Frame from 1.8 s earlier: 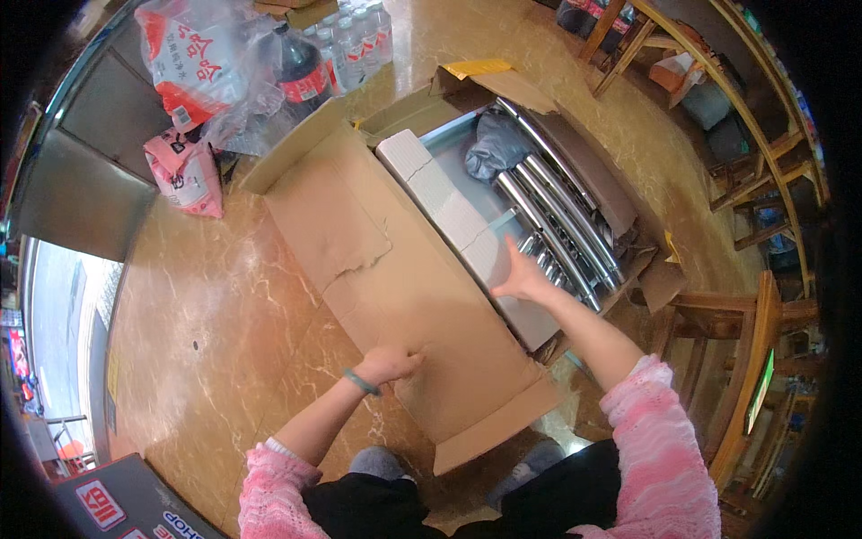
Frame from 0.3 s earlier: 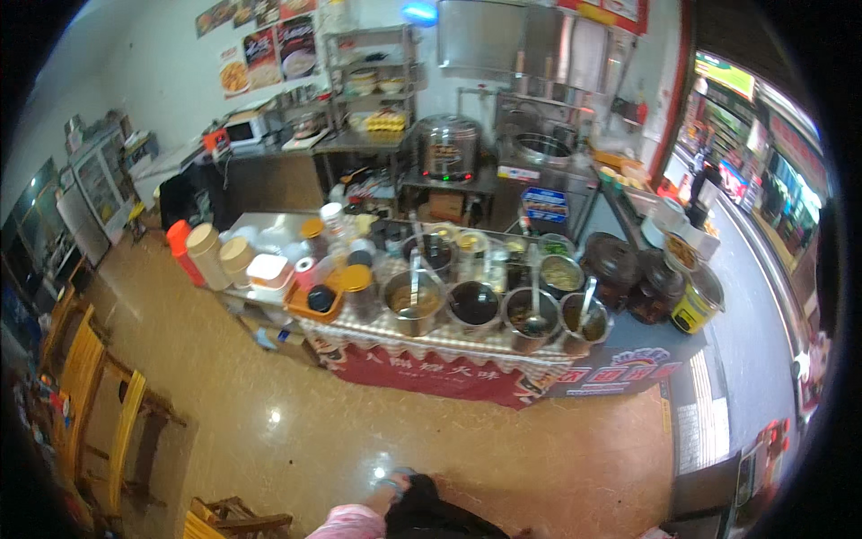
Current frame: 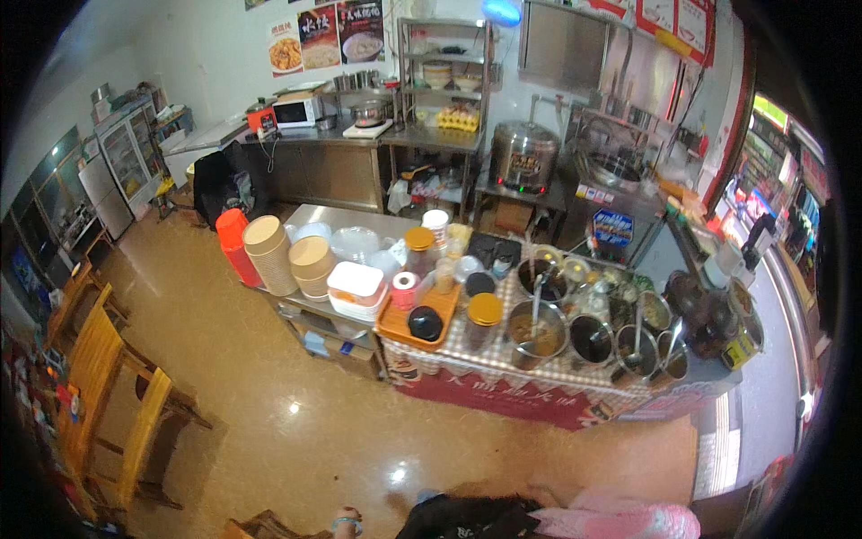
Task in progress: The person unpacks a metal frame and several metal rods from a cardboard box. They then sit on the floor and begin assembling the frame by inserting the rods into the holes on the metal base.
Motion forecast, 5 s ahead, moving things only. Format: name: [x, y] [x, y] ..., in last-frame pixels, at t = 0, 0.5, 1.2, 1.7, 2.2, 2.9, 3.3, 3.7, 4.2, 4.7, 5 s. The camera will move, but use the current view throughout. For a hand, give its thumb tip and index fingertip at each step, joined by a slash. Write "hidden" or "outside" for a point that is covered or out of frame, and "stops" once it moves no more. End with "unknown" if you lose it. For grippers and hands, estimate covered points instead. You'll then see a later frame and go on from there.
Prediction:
left hand: [358, 508]/[358, 505] [244, 448]/[244, 441] [191, 300]/[194, 303] [239, 231]/[240, 236] [350, 185]/[352, 188] [381, 207]/[382, 211] [387, 201]/[387, 205] [393, 202]/[393, 207] [405, 209]/[405, 213] stops
right hand: [514, 479]/[517, 480] [304, 410]/[309, 407] [230, 290]/[234, 293] [296, 214]/[295, 216] [391, 196]/[390, 197] [511, 211]/[506, 207] [501, 195]/[505, 199] [503, 198]/[503, 204] [536, 204]/[534, 207] [533, 207]/[537, 210] [520, 213]/[523, 215]

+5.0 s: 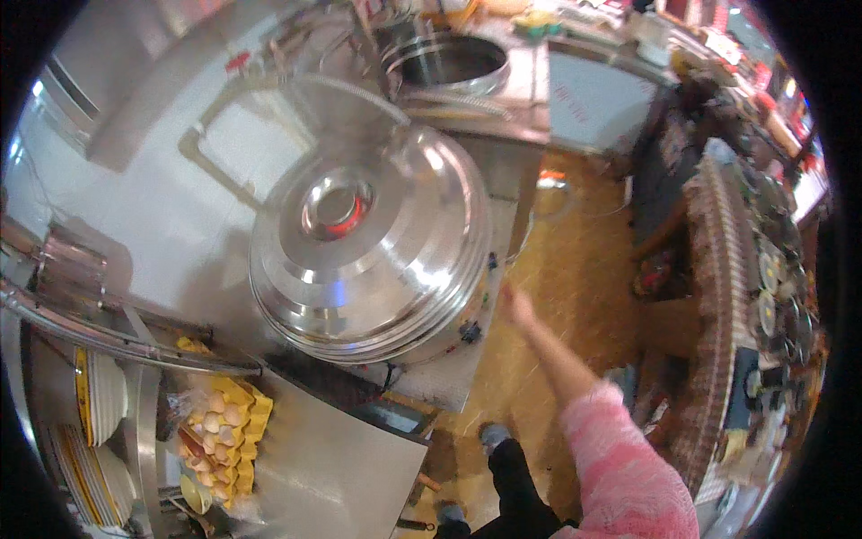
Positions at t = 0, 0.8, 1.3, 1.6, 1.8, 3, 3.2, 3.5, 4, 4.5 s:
large flat cardboard box: hidden [774, 269] [774, 269] [774, 269] [774, 269] [774, 269] [774, 269] [774, 269] [769, 273] [759, 281]
creased cardboard packing strip: hidden hidden hidden hidden hidden [775, 272] [775, 272] [775, 272] [781, 268] [785, 252]
left hand: [464, 513]/[467, 509] outside unknown
right hand: [501, 300]/[502, 292] outside unknown

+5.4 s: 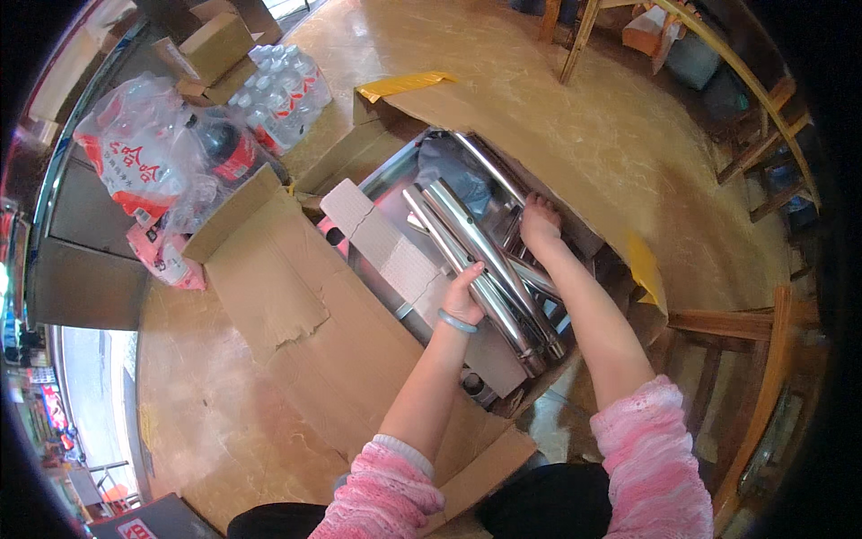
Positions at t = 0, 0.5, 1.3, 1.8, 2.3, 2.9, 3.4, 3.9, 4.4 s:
grey plastic parts bag: [454, 171] [454, 171] [454, 171] [454, 171] [462, 177] [228, 396] [220, 373] [225, 367] [225, 367]
pair of thick steel tubes: [482, 274] [385, 300] [253, 392] [263, 371] [234, 294] hidden hidden hidden hidden
pair of thick steel tubes: [512, 195] [443, 267] [270, 360] [250, 344] stops
bunch of thin steel rods: [528, 249] [528, 249] [528, 249] [528, 249] [528, 249] [528, 249] [528, 249] [517, 278] [516, 277]
left hand: [477, 264]/[488, 255] [365, 264]/[391, 265] [243, 382]/[253, 371] [236, 353]/[246, 345] [259, 347]/[253, 340] [211, 406]/[215, 380] [231, 357]/[225, 338] [476, 317]/[459, 312] [514, 277]/[502, 283]
right hand: [526, 214]/[532, 200] [488, 329]/[468, 275] [300, 407]/[302, 390] [365, 340]/[356, 332] [498, 163]/[489, 156] [483, 286]/[472, 256] [565, 216]/[557, 206] [533, 284]/[554, 278] [529, 263]/[521, 270]

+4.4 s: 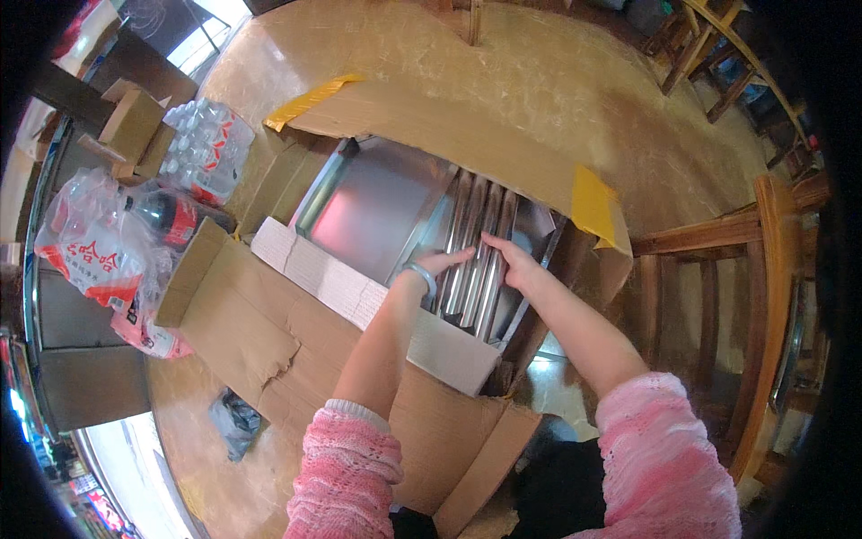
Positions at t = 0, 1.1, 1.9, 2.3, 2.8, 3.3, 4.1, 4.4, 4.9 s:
large flat cardboard box: [391, 290] [391, 290] [391, 290] [391, 290] [391, 290] [390, 285] [408, 245] [387, 325] [387, 325]
bunch of thin steel rods: [474, 252] [238, 365] [265, 419] [278, 380] [259, 391] stops
creased cardboard packing strip: [366, 303] [366, 303] [366, 303] [366, 303] [453, 365] [411, 394] [424, 400] [426, 402] [433, 413]
long cardboard packing strip: [460, 144] [460, 144] [460, 144] [460, 144] [460, 144] [460, 144] [460, 144] [446, 132] [488, 39]
left hand: [471, 253]/[464, 261] [310, 454]/[271, 371] [290, 419]/[270, 414] [280, 390]/[263, 389] [394, 349]/[378, 323] [410, 393]/[402, 340] [413, 426]/[418, 371] [414, 425]/[419, 370] [418, 438]/[423, 379]
right hand: [484, 234]/[479, 243] [286, 414]/[278, 352] [275, 444]/[269, 436] [399, 350]/[413, 289] [439, 344]/[449, 313] [562, 154]/[544, 112] [546, 129]/[557, 108] [522, 192]/[503, 146] [532, 60]/[503, 36]

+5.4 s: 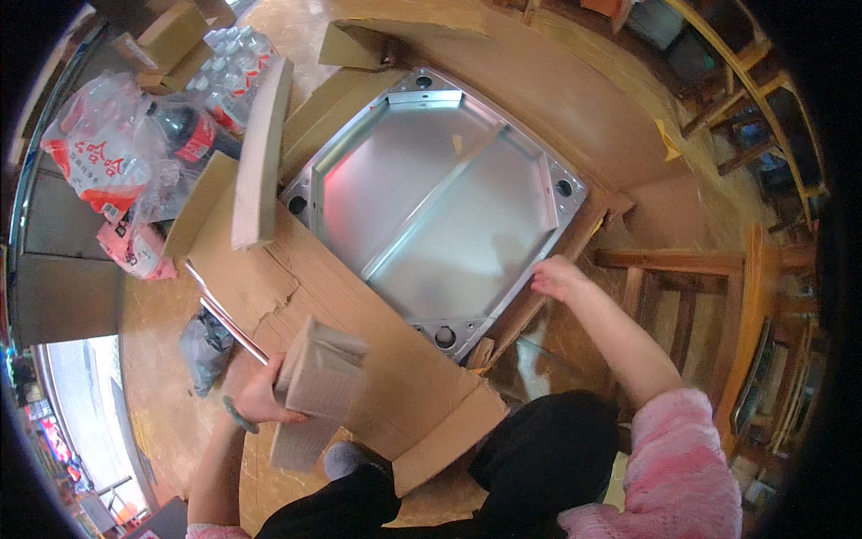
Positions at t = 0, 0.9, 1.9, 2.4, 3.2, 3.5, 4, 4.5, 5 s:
large flat cardboard box: [411, 256] [411, 256] [411, 256] [189, 67] hidden hidden hidden [441, 149] [344, 85]
square steel tabletop: [434, 209] [451, 160] [396, 90] [198, 147] [209, 144] [237, 106] [97, 181] [73, 398] [116, 416]
creased cardboard packing strip: [317, 388] [377, 433] hidden hidden hidden [185, 291] stops
left hand: [307, 421]/[297, 357] [346, 454]/[373, 406] unknown
right hand: [526, 263]/[526, 262] [578, 224]/[593, 195] [584, 229]/[616, 149] [485, 284]/[485, 174] unknown

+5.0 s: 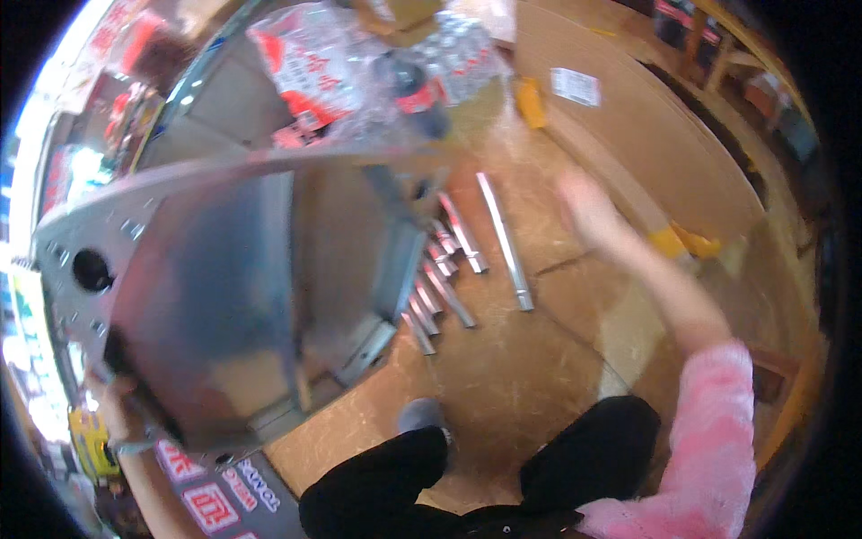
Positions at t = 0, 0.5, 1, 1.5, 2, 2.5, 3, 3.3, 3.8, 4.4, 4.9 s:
large flat cardboard box: [626, 141] [637, 127] stops
square steel tabletop: [249, 296] [335, 222] [477, 214] [608, 297] [630, 333] [569, 316] [551, 298] [538, 296] [539, 292] [523, 289] [523, 289]
long cardboard packing strip: [387, 244] [387, 244] [387, 244] [387, 244] [387, 244] [387, 244] [387, 244] [387, 244] [365, 275] [370, 186] [370, 186]
left hand: [121, 378]/[101, 340] [143, 328]/[138, 276] [299, 331]/[290, 254] [476, 266]/[477, 263] [530, 293]/[532, 293] [467, 279]/[470, 269] [456, 255]/[455, 240] [446, 248]/[446, 234] [400, 258]/[373, 230] [337, 278]/[333, 274] [309, 283]/[311, 277]
right hand: [571, 197]/[566, 186] [564, 257]/[571, 234] [705, 201]/[694, 194] [761, 252]/[748, 267] [754, 300]/[756, 326] [694, 296]/[693, 322] [653, 302]/[659, 316] [635, 298]/[640, 315] [636, 294]/[644, 295] [530, 324]/[525, 315] [426, 304]/[412, 294]

